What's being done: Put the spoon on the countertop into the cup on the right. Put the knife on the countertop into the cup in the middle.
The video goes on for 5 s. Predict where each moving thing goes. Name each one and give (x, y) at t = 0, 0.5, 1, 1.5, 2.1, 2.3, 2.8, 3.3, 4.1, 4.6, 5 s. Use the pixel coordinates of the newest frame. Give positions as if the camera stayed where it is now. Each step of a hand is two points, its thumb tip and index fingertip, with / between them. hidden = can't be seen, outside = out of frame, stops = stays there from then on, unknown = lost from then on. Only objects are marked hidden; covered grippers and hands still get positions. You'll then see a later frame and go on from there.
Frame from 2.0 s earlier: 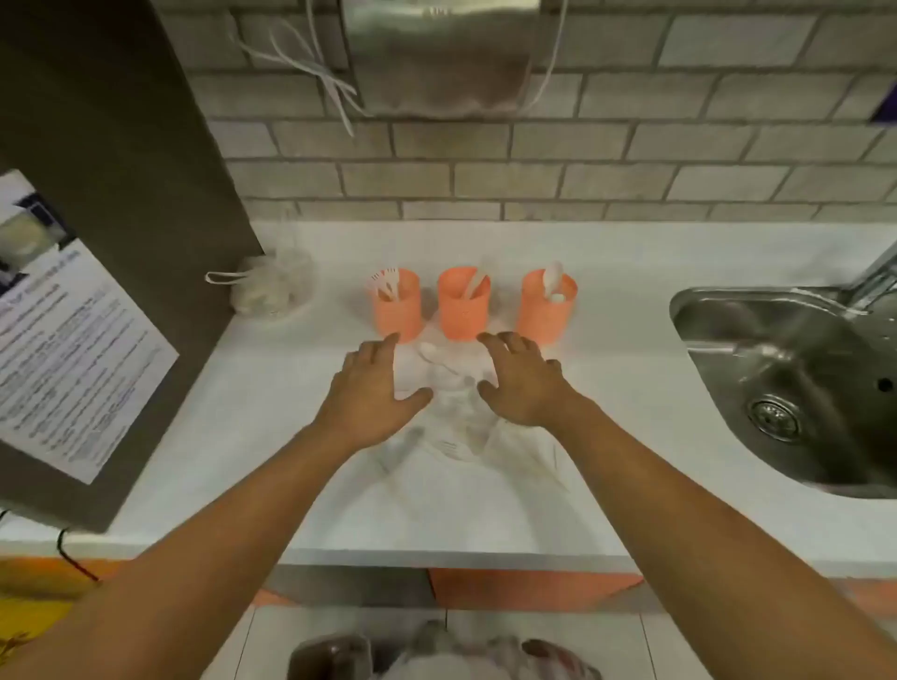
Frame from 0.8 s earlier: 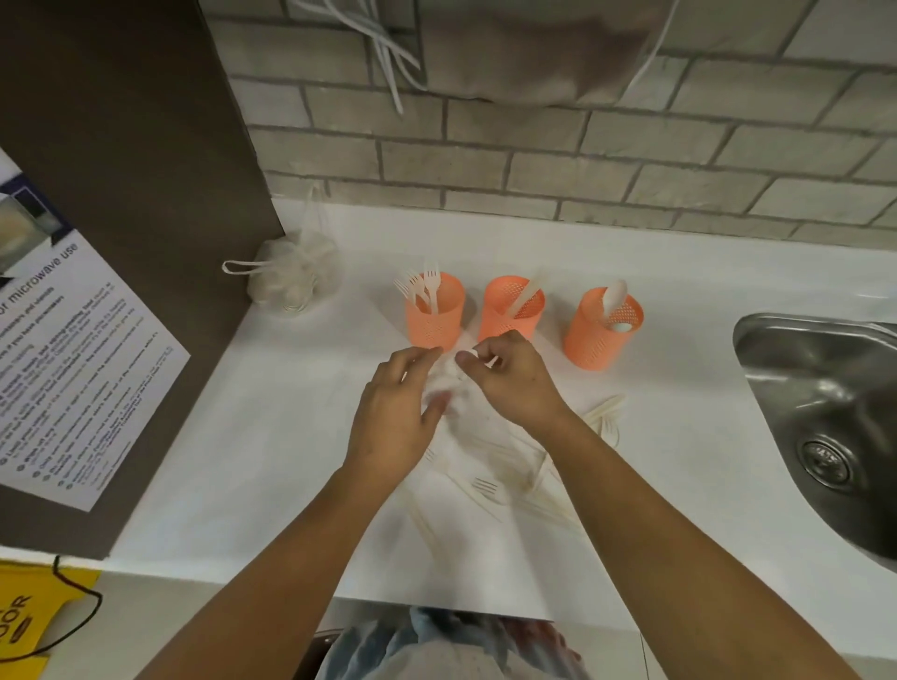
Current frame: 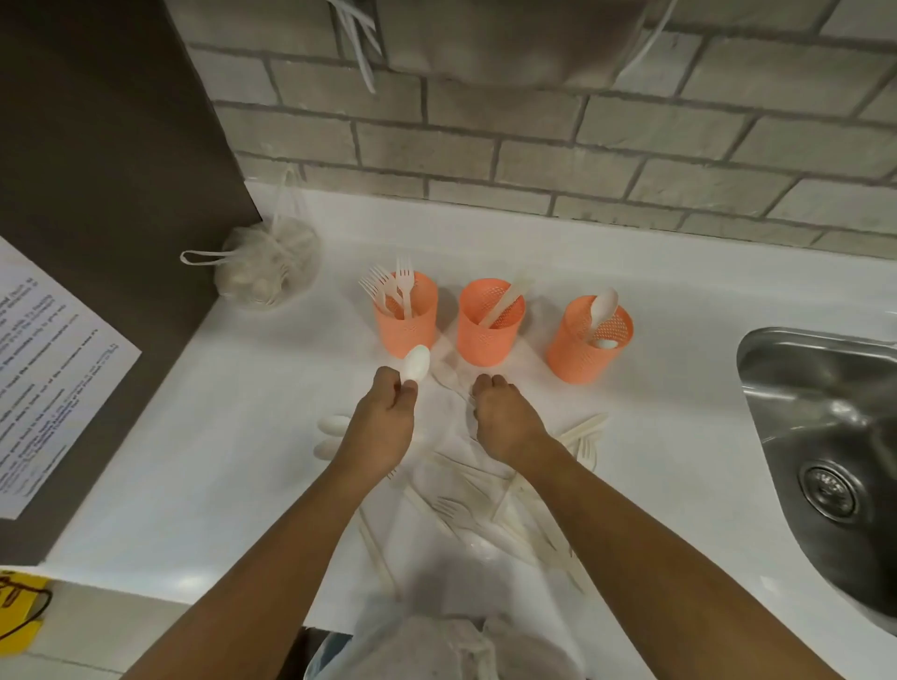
white plastic spoon: (409, 379) (418, 387) (437, 369) (498, 373) (597, 278) (624, 282) (627, 288) hidden hidden hidden hidden
white plastic spoon: (464, 393) (450, 386) (447, 378) (497, 379) (600, 298) (631, 295) (628, 294) hidden hidden hidden hidden
cream plastic knife: hidden hidden hidden hidden (571, 440) (571, 440) (571, 440) (555, 427) (533, 409) (479, 393) (465, 400)
cream plastic knife: hidden hidden hidden hidden (575, 446) (575, 446) (575, 446) hidden hidden hidden (504, 436)
left hand: (409, 381)/(404, 401) (416, 374)/(432, 376) (438, 362)/(447, 366) (498, 357)/(505, 360) (512, 374)/(501, 356) (503, 397)/(501, 382) (497, 396)/(497, 383) (503, 439)/(508, 428) (491, 417)/(486, 402) (459, 366)/(461, 374) (450, 364)/(452, 361)
right hand: (487, 418)/(482, 395) (453, 402)/(455, 393) (457, 383)/(465, 377) (519, 341)/(517, 339) (654, 251)/(647, 251) (681, 246)/(673, 248) (677, 248)/(675, 255) (572, 420)/(549, 405) (545, 419)/(550, 408) (530, 425)/(516, 406) (510, 428)/(507, 415)

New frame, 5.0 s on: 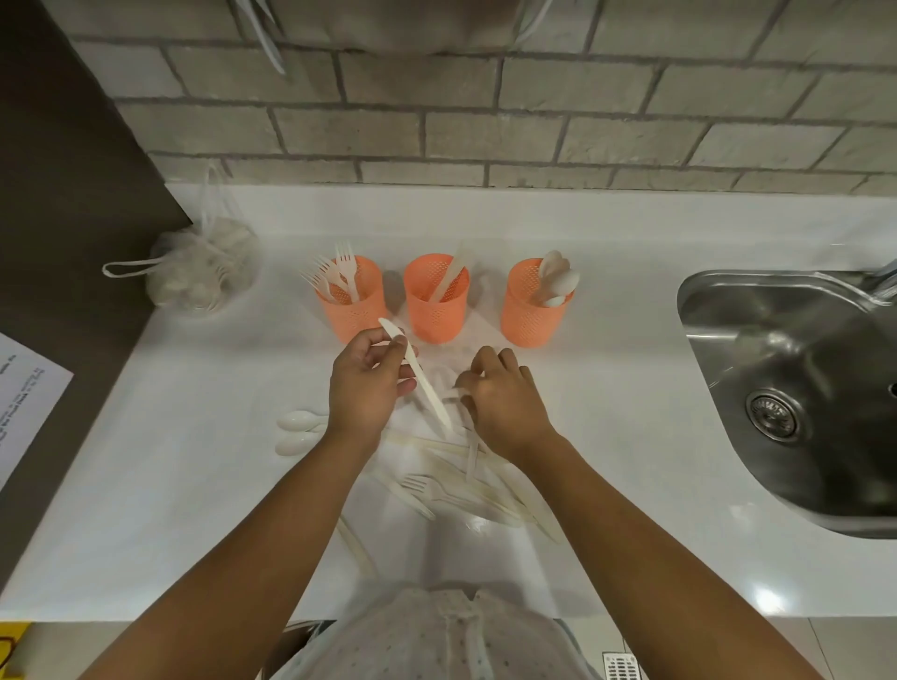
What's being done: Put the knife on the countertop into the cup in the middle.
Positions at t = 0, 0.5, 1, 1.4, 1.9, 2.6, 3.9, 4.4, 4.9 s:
cream plastic knife: (418, 374) (417, 365) (379, 397) (373, 400) (287, 432) (297, 443) (323, 418) (346, 397) (389, 363)
cream plastic knife: (461, 404) (432, 353) (388, 400) (382, 401) (293, 433) (302, 443) (330, 413) (354, 392) (398, 358)
bunch of cream plastic knives: (469, 478) (469, 478) (469, 478) (469, 478) (469, 478) (469, 478) (412, 413) (397, 404) (466, 347)
left hand: (399, 341)/(401, 338) (410, 331)/(414, 322) (387, 358)/(382, 347) (383, 402)/(383, 389) (297, 429)/(298, 422) (304, 442)/(307, 433) (329, 417)/(331, 409) (356, 394)/(355, 388) (396, 360)/(396, 355)
right hand: (469, 397)/(466, 385) (441, 316)/(433, 320) (404, 349)/(392, 345) (401, 349)/(400, 351) (450, 472)/(453, 461) (462, 462)/(472, 462) (412, 422)/(436, 394) (429, 410)/(424, 405) (465, 328)/(453, 336)

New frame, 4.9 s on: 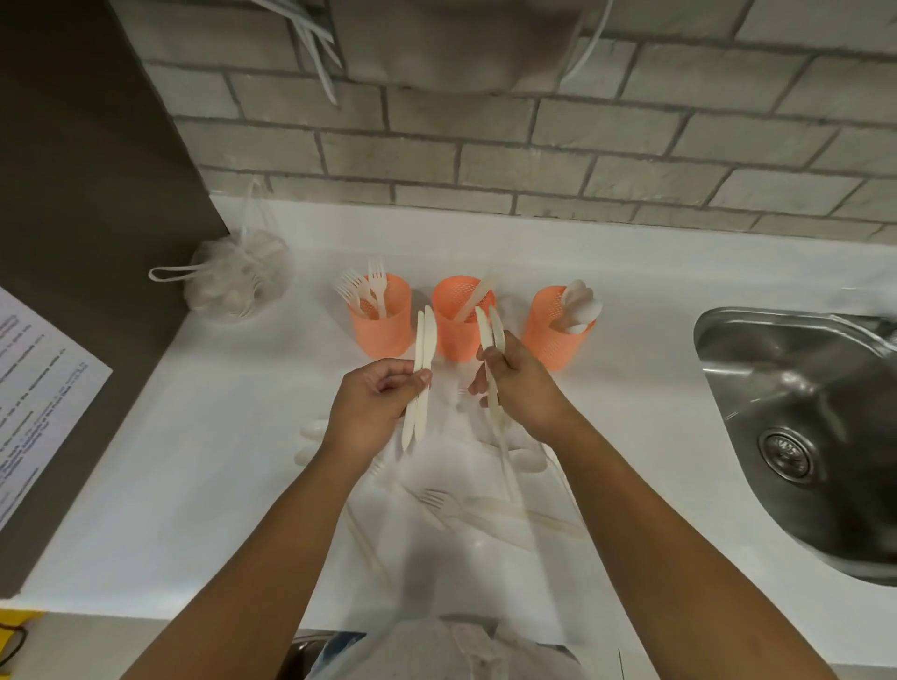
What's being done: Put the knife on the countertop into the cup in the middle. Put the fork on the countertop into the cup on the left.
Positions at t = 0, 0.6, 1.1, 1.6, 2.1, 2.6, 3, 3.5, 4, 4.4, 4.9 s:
cream plastic knife: (416, 379) (408, 368) (418, 347) (439, 333) (451, 314) (474, 288) hidden hidden hidden hidden hidden
cream plastic knife: (426, 374) (417, 364) (429, 343) (448, 329) (459, 310) (483, 291) hidden hidden hidden hidden hidden
bunch of cream plastic knives: (492, 367) (508, 321) (483, 255) hidden hidden hidden hidden hidden hidden hidden hidden
white plastic spoon: (506, 464) (506, 464) (506, 464) (506, 464) (506, 464) (506, 464) (506, 464) (497, 423) (452, 425) (449, 411) (456, 404)
white plastic spoon: (491, 449) (491, 449) (491, 449) (491, 449) (491, 449) (491, 449) (491, 449) (491, 449) (491, 449) (495, 440) (468, 411)
left hand: (424, 376)/(424, 371) (418, 363)/(419, 357) (428, 344)/(428, 336) (446, 329)/(445, 319) (449, 330)/(443, 311) (433, 345)/(415, 319) (419, 390)/(420, 380) (458, 442)/(455, 429) (447, 438)/(451, 444) (441, 426)/(448, 423) (443, 413)/(451, 406)
right hand: (492, 349)/(479, 356) (511, 293)/(498, 302) (488, 235)/(491, 217) (479, 267)/(468, 261) (471, 247)/(483, 280) (493, 251)/(497, 246) (502, 369)/(507, 372) (497, 396)/(503, 404) (514, 446)/(513, 429) (516, 437)/(517, 435) (487, 385)/(498, 364)

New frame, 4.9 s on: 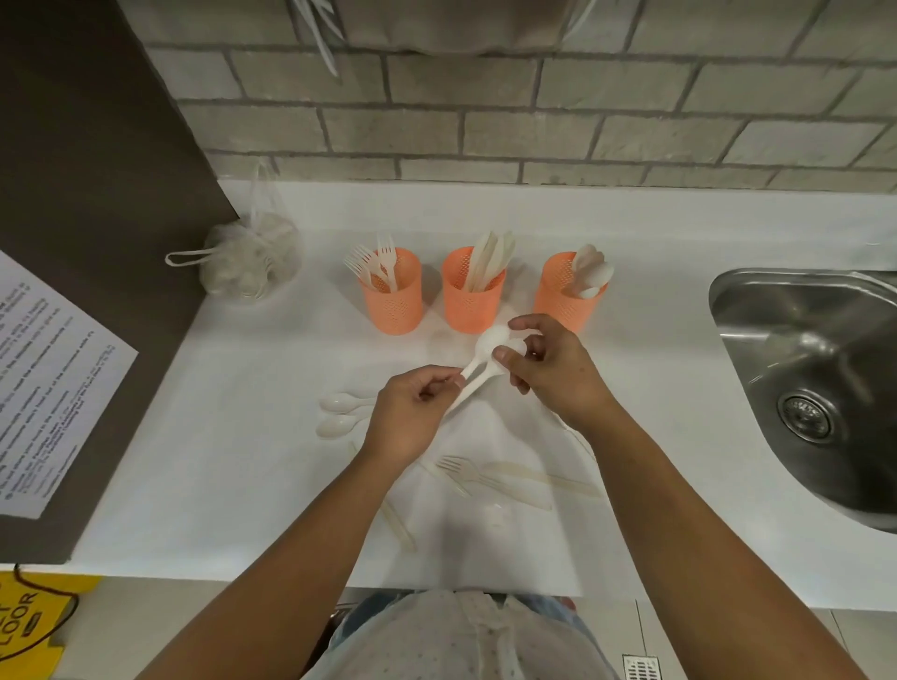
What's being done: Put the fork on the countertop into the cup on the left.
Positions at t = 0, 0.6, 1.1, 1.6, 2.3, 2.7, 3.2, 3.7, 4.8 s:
white plastic spoon: (469, 369) (455, 386) (462, 389) (500, 366) (543, 347) (544, 346) (579, 343) (611, 241) hidden
white plastic spoon: (482, 380) (460, 389) (467, 392) (503, 368) (543, 351) (543, 351) (576, 348) (606, 248) hidden
white plastic spoon: (366, 402) (366, 402) (366, 402) (407, 338) (538, 341) (537, 342) (590, 331) (632, 225) hidden
white plastic spoon: (362, 418) (363, 412) (365, 409) (371, 372) (452, 343) (479, 338) (504, 338) (486, 345) (511, 338)
left hand: (457, 380)/(465, 373) (377, 381)/(367, 365) (340, 410)/(329, 405) (347, 335)/(348, 340) (446, 317)/(443, 306) (450, 297)/(472, 304) (495, 282)/(502, 294) (483, 288)/(496, 301) (562, 314)/(554, 278)
right hand: (499, 351)/(510, 330) (475, 342)/(478, 359) (480, 348)/(484, 364) (497, 320)/(486, 322) (527, 360)/(530, 371) (532, 356)/(526, 377) (543, 320)/(538, 337) (614, 194)/(602, 207) (542, 260)/(534, 265)

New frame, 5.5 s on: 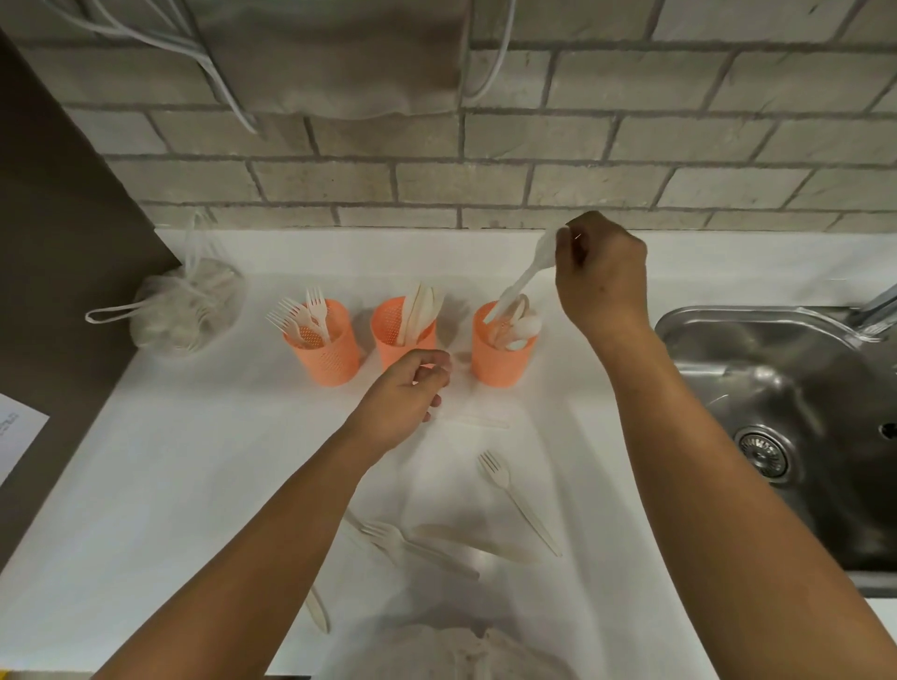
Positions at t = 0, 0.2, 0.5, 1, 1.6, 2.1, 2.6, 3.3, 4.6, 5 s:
white plastic spoon: (520, 283) (508, 321) hidden hidden hidden hidden hidden hidden hidden hidden
white plastic fork: (519, 502) (519, 502) (519, 502) (484, 458) (347, 490) (299, 491) (292, 486) (300, 480) (240, 470) (237, 474)
white plastic fork: (460, 419) (460, 419) (460, 419) (460, 419) (446, 423) (435, 427) (467, 452) (323, 462) (248, 469) (246, 472)
white plastic fork: (419, 548) (419, 548) (419, 548) (419, 548) (419, 548) (419, 548) (419, 548) (419, 548) (351, 497) (358, 493)
white plastic fork: (351, 527) (351, 527) (351, 527) (351, 527) (351, 527) (351, 527) (351, 527) (351, 527) (351, 527) (354, 505)
left hand: (439, 368)/(452, 359) (435, 374)/(447, 365) (409, 393)/(422, 385) (379, 442)/(389, 432) (354, 489)/(355, 509) (304, 486)/(318, 480) (300, 480)/(308, 487) (305, 477)/(316, 469) (260, 467)/(273, 478) (259, 471)/(260, 493)
right hand: (574, 234)/(567, 247) (530, 280)/(543, 269) (489, 347)/(505, 355) (493, 461)/(496, 450) (381, 427)/(374, 423) (451, 436)/(453, 427) (459, 440)/(460, 408) (339, 423)/(336, 413) (334, 527)/(364, 510) (363, 505)/(381, 517)

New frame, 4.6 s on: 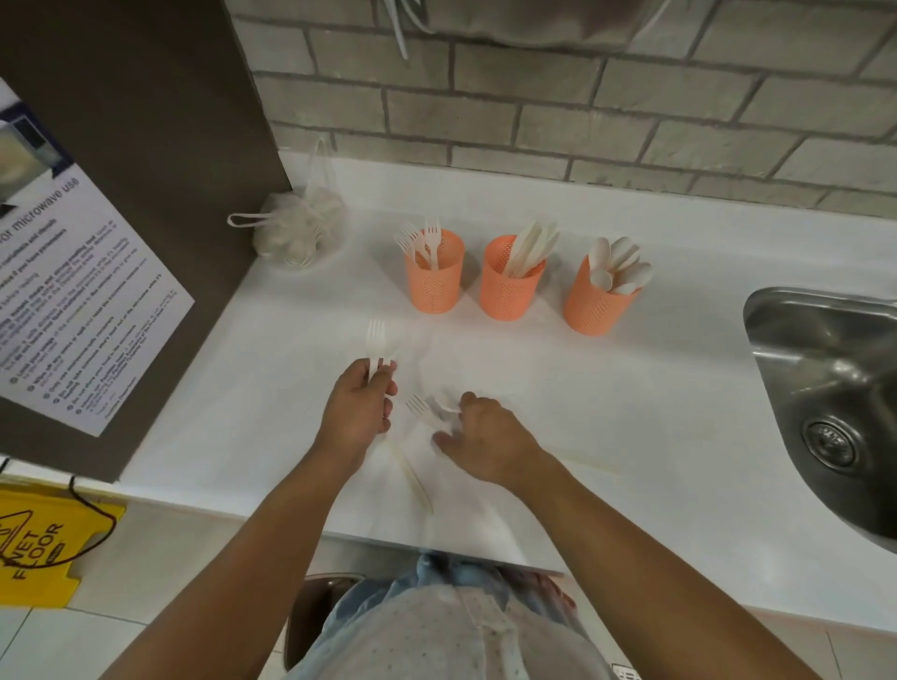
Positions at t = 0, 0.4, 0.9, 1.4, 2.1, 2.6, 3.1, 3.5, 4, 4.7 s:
white plastic fork: (374, 362) (377, 361) (406, 347) (398, 298) (418, 253) (415, 252) (458, 188) (434, 244) hidden hidden
white plastic fork: (378, 363) (381, 363) (415, 347) (411, 300) (430, 243) (435, 242) hidden hidden hidden hidden
white plastic fork: (454, 408) (462, 405) (495, 361) (478, 256) hidden hidden hidden hidden hidden hidden
white plastic fork: (440, 426) (458, 421) (507, 367) (494, 228) hidden hidden hidden hidden hidden hidden
cream plastic knife: (409, 472) (409, 472) (409, 472) (409, 472) (409, 472) (409, 472) (409, 472) (409, 472) (417, 420) (487, 400)
cream plastic knife: (575, 458) (575, 458) (575, 458) (575, 458) (575, 458) (575, 458) (575, 458) (575, 458) (575, 458) (542, 424)
left hand: (388, 363)/(396, 376) (391, 365)/(392, 383) (402, 349)/(432, 348) (406, 291)/(425, 299) (429, 235)/(398, 263) (423, 248)/(408, 239) (419, 249)/(393, 236) (382, 344)/(378, 327) (388, 373)/(383, 364) (494, 364)/(494, 382)
right hand: (442, 429)/(466, 421) (469, 414)/(483, 427) (500, 361)/(475, 368) (466, 252)/(481, 280) (439, 210)/(434, 212) (452, 201)/(450, 185) (472, 163)/(474, 186) (416, 319)/(432, 327) (426, 428)/(434, 433) (551, 436)/(545, 438)

